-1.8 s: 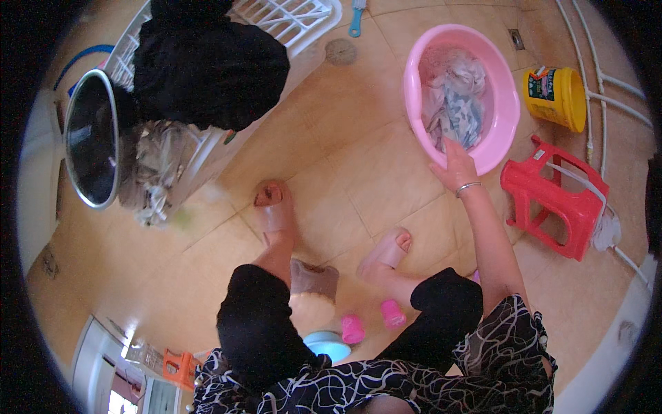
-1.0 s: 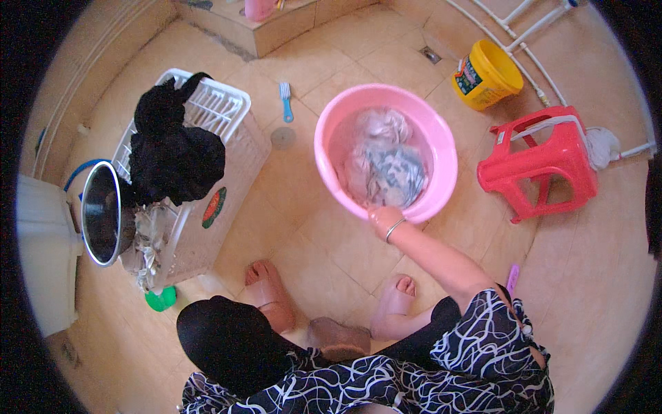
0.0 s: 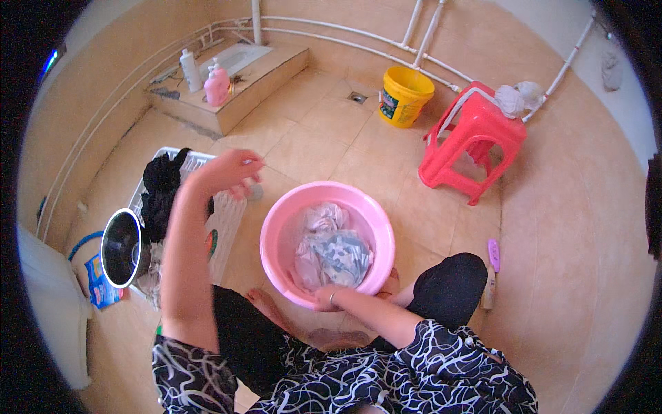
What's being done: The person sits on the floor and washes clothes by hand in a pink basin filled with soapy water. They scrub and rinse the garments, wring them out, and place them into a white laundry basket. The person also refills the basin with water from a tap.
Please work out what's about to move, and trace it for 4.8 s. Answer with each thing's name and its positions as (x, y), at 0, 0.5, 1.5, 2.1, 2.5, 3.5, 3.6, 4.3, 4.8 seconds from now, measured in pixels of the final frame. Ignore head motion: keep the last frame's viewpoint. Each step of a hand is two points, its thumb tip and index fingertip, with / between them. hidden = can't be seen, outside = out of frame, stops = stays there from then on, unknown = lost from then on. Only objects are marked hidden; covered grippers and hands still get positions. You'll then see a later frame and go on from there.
pale pink garment with blue print: (332, 248) (332, 254) (333, 246) (333, 246) (319, 249) (326, 243) (330, 240) (315, 241) (326, 249)
left hand: (268, 167)/(268, 172) (310, 261)/(321, 269) (281, 238)/(273, 231) (278, 249)/(267, 247) (331, 255)/(327, 250) (334, 254)/(333, 249) (329, 266)/(325, 258) (322, 247)/(330, 250) (352, 271)/(359, 276)
right hand: (324, 300)/(324, 293) (334, 259)/(348, 244) (394, 215)/(404, 214) (374, 199)/(383, 191) (346, 251)/(346, 237) (352, 233)/(361, 220) (354, 238)/(367, 224) (317, 250)/(324, 255) (339, 239)/(339, 240)

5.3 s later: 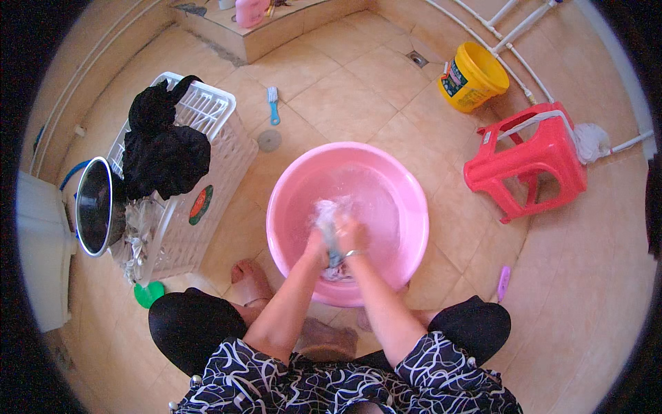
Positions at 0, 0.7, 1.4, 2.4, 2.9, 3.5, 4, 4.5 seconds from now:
pale pink garment with blue print: (332, 235) (317, 248) (340, 233) (332, 232) (338, 241) (339, 239) (348, 236) (375, 232)
left hand: (324, 225)/(334, 221) (307, 224)/(317, 224) (315, 250)/(315, 234) (300, 223)/(303, 212) (295, 214)/(290, 205) (297, 202)/(297, 199) (298, 211)/(296, 207) (311, 218)/(308, 205)
right hand: (329, 220)/(335, 225) (310, 230)/(312, 224) (356, 251)/(359, 240) (358, 252)/(361, 250) (399, 239)/(400, 219) (400, 229)/(397, 230) (396, 232)/(399, 216) (422, 236)/(432, 198)

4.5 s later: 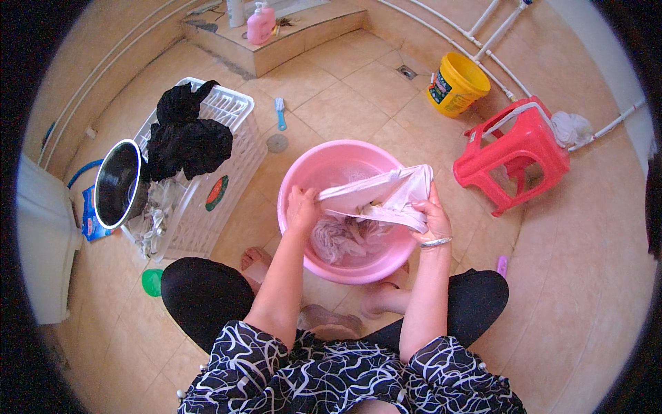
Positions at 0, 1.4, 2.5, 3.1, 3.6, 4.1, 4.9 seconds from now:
pale pink garment with blue print: (374, 204) (347, 222) (424, 98) (385, 173) (351, 206) (335, 207) (335, 212)
left hand: (317, 203)/(315, 191) (350, 216)/(336, 209) (355, 205)/(340, 177) (340, 133)/(344, 139) (320, 195)/(316, 180) (341, 220)/(349, 227) (364, 256)/(359, 251)
right hand: (414, 203)/(420, 172) (355, 222)/(365, 217) outside (431, 142)/(426, 130) (380, 215)/(391, 207) (347, 215)/(359, 205) (343, 228)/(359, 215)

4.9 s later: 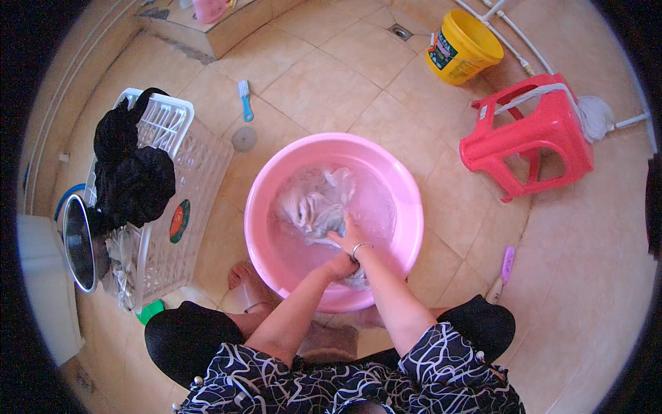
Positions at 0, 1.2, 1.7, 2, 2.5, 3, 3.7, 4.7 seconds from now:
pale pink garment with blue print: (323, 214) (331, 237) (305, 237) (343, 228) (323, 234) (315, 229) (328, 234) (384, 229)
left hand: (359, 265)/(353, 256) (291, 206)/(283, 200) (296, 212)/(307, 206) (333, 204)/(343, 204) (298, 210)/(296, 208) (311, 211)/(324, 208) (306, 227)/(317, 234) (391, 236)/(371, 221)
right hand: (333, 233)/(352, 214) (376, 226)/(379, 230) (296, 245)/(300, 234) (346, 203)/(350, 204) (336, 232)/(342, 214) (309, 229)/(317, 229) (339, 259)/(338, 246) (411, 212)/(385, 205)

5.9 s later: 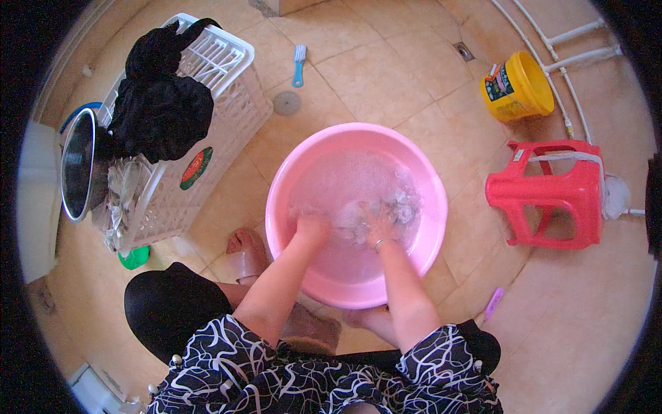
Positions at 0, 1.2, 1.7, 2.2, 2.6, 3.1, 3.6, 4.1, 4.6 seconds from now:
pale pink garment with blue print: (364, 219) (375, 226) (370, 234) (365, 248) (384, 243) (370, 238) (371, 243) (393, 234) (385, 212)
left hand: (327, 227)/(321, 220) (333, 202)/(339, 203) (371, 202)/(385, 205) (394, 231)/(396, 236) (367, 246)/(375, 219) (386, 233)/(384, 238) (362, 240)/(354, 226) (342, 198)/(347, 198) (377, 160)/(390, 160)
right hand: (360, 232)/(364, 204) (433, 210)/(430, 212) (407, 227)/(416, 214) (393, 243)/(394, 239) (440, 248)/(431, 229) (405, 245)/(415, 236) (406, 242)/(414, 235) (483, 224)/(489, 220) (447, 198)/(448, 192)

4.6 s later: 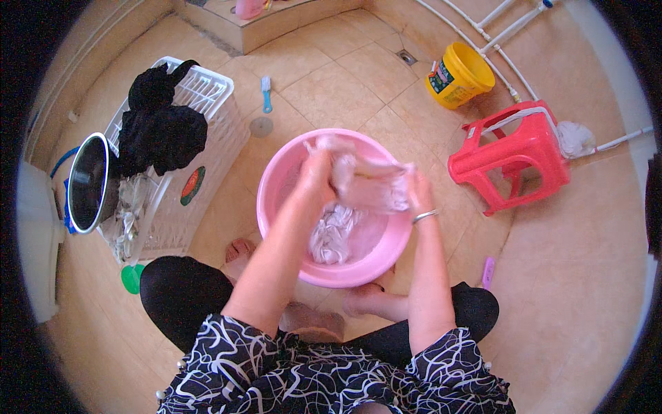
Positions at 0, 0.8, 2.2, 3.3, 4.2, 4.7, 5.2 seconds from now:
pale pink garment with blue print: (355, 191) (343, 213) (346, 182) (319, 197) (331, 203) (340, 211) (341, 231)
left hand: (338, 147)/(349, 147) (324, 202)/(331, 203) (304, 141)/(305, 141) (314, 204)/(326, 209) (318, 205)/(328, 216) (345, 228)/(341, 230) (341, 227)/(338, 229)
right hand: (406, 171)/(406, 168) (368, 212)/(364, 206) (400, 186)/(403, 178) (322, 206)/(328, 211) (321, 221)/(324, 219) (352, 205)/(355, 220) (363, 220)/(368, 220)

